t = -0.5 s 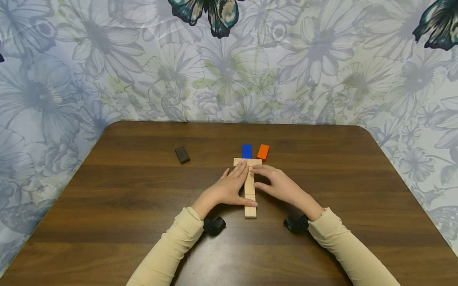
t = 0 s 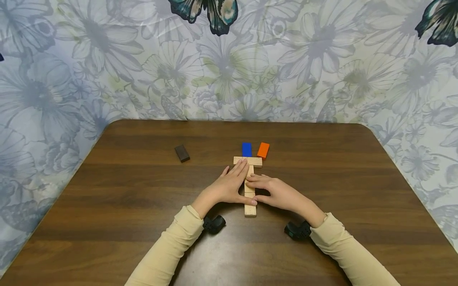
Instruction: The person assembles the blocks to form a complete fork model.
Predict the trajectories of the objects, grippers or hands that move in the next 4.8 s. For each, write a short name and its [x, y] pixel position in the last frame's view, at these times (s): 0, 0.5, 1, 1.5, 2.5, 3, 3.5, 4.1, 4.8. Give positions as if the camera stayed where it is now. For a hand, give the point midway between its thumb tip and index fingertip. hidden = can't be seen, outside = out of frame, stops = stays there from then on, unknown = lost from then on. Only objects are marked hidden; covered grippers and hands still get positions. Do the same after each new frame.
dark brown block: [182, 153] [182, 153] [182, 153] [182, 153] [183, 153] [200, 148] [226, 144] [232, 148] [233, 149]
left hand: [246, 181] [245, 179] [201, 153] [172, 151] [174, 151] [192, 147] [218, 142] [224, 146] [226, 145]

